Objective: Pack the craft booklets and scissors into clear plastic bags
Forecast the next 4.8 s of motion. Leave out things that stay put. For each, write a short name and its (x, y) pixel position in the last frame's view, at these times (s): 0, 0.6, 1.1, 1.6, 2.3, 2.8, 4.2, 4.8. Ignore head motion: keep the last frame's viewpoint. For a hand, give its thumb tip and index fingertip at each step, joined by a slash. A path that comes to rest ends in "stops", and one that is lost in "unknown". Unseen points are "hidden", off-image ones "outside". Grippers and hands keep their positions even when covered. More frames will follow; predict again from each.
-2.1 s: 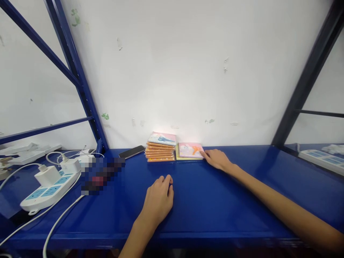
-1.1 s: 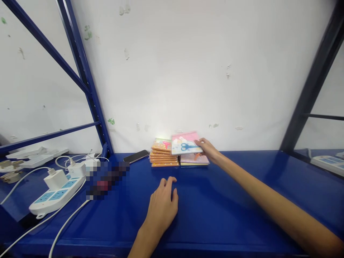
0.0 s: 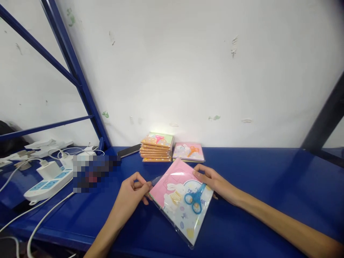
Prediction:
pink craft paper stack: (177, 198) (177, 201) (169, 181) (143, 168) (168, 181) (145, 176) (124, 179) (124, 179)
white and blue rabbit cover: (187, 207) (188, 209) (180, 186) (152, 168) (190, 174) (234, 170) (226, 174) (226, 174)
blue scissors: (196, 199) (198, 200) (185, 175) (191, 173) (188, 179) (185, 186) stops
clear plastic bag: (181, 201) (184, 204) (175, 182) (201, 172) (199, 177) (197, 180) (210, 149) (208, 161)
left hand: (155, 181)/(146, 188) (157, 187)/(163, 191) (157, 182)/(157, 184) (132, 175)/(131, 170) (157, 186)/(159, 180) (134, 176)/(137, 174) (123, 170)/(128, 173) (123, 175)/(130, 178)
right hand: (192, 170)/(194, 177) (192, 172)/(192, 177) (191, 178)/(187, 172) (213, 157)/(211, 150) (198, 164)/(200, 175) (243, 153)/(261, 159) (223, 135)/(226, 142) (168, 137)/(173, 143)

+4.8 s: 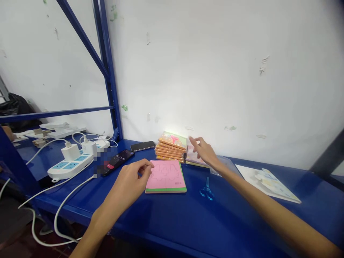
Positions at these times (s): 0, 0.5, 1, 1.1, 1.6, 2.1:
green craft paper stack: (174, 140) (190, 141) (197, 192) (199, 192) (190, 183) (171, 172)
orange rabbit cover: (170, 142) (189, 147) (208, 200) (211, 201) (204, 189) (184, 176)
pink scissors: (175, 139) (189, 142) (205, 185) (206, 186) (195, 177) (180, 167)
clear plastic bag: (174, 140) (190, 142) (199, 194) (201, 194) (195, 185) (226, 154)
left hand: (152, 168)/(156, 172) (152, 165)/(155, 166) (175, 173)/(173, 168) (179, 178)/(178, 177) (178, 177)/(179, 177) (163, 170)/(168, 167)
right hand: (190, 140)/(191, 146) (198, 140)/(198, 137) unknown

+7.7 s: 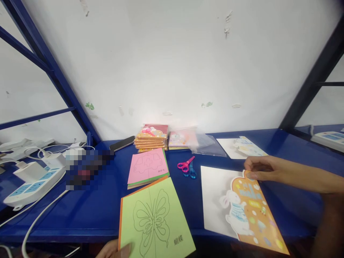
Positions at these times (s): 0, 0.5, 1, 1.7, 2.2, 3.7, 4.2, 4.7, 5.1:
green craft paper stack: hidden (182, 197) (205, 197) (194, 176) (194, 179) (190, 187) (187, 184) (186, 186) (177, 187)
orange rabbit cover: (245, 208) (253, 216) (247, 208) (206, 178) (205, 183) (206, 188) (201, 185) (200, 188) (183, 180)
right hand: (249, 178)/(252, 178) (251, 178)/(256, 179) (241, 170)/(242, 172) (213, 160)/(208, 143) (216, 166)/(215, 165) (212, 186)/(207, 183) (201, 188)/(197, 187) (201, 155)/(197, 170) (198, 179)/(192, 176)

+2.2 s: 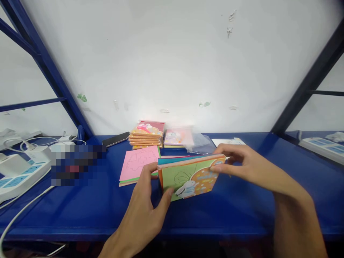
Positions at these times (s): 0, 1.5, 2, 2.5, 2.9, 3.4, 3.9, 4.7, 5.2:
green craft paper stack: (188, 178) (183, 186) (181, 183) (180, 185) (171, 187) (158, 159) (160, 177) (185, 178) (192, 181)
orange rabbit cover: (199, 183) (199, 188) (195, 185) (194, 187) (177, 180) (157, 179) (146, 185) (173, 184) (177, 186)
left hand: (170, 185)/(167, 168) (180, 189)/(172, 177) (181, 188)/(179, 180) (181, 189)/(177, 178) (154, 189)/(151, 183) (138, 172)/(138, 158) (138, 178)/(116, 149) (169, 178)/(160, 160) (175, 184)/(174, 174)
right hand: (211, 166)/(209, 165) (206, 186)/(201, 183) (195, 188)/(191, 187) (197, 155)/(192, 170) (192, 179)/(187, 176) (181, 172)/(176, 163) (172, 178)/(162, 168) (190, 174)/(194, 154) (191, 173)/(197, 159)

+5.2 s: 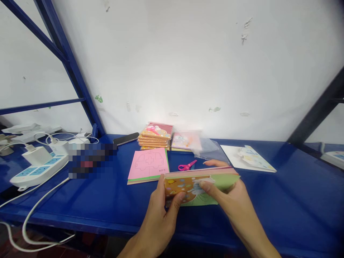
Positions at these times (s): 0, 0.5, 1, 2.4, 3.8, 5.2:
green craft paper stack: (200, 186) (200, 187) (178, 171) (188, 186) (161, 177) (150, 167)
orange rabbit cover: (185, 190) (185, 191) (170, 183) (200, 192) (175, 180) (163, 168)
clear plastic bag: (192, 142) (192, 142) (192, 142) (192, 142) (211, 164) (211, 170)
left hand: (184, 188)/(182, 177) (184, 187)/(180, 178) (172, 179)/(164, 162) (186, 188)/(178, 171) (164, 174)/(153, 161) (152, 165)/(140, 156)
right hand: (201, 178)/(206, 164) (197, 183)/(200, 179) (185, 202)/(180, 189) (210, 174)/(202, 173) (218, 130)/(217, 134) (222, 132)/(223, 137)

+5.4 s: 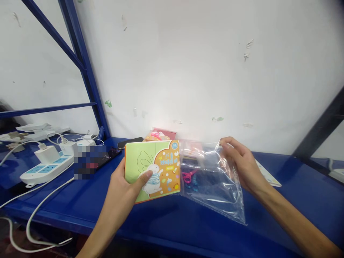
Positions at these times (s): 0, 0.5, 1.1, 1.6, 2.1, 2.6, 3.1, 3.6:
green craft paper stack: (153, 171) (153, 171) (157, 175) (158, 180) (157, 181) (157, 185) (156, 180) (152, 173)
orange rabbit cover: (165, 173) (166, 172) (169, 178) (169, 183) (169, 185) (168, 189) (167, 184) (164, 178)
left hand: (156, 168)/(144, 157) (153, 169)/(146, 158) (156, 171)/(151, 159) (158, 177)/(156, 164) (157, 176)/(156, 164) (157, 178)/(159, 168) (154, 175)/(154, 162) (154, 173)/(148, 156)
right hand: (221, 143)/(221, 148) (218, 142)/(217, 147) (216, 146)/(216, 150) (220, 145)/(222, 149) (219, 144)/(220, 148) (219, 143)/(220, 147) (215, 143)/(215, 149) (212, 145)/(211, 151)

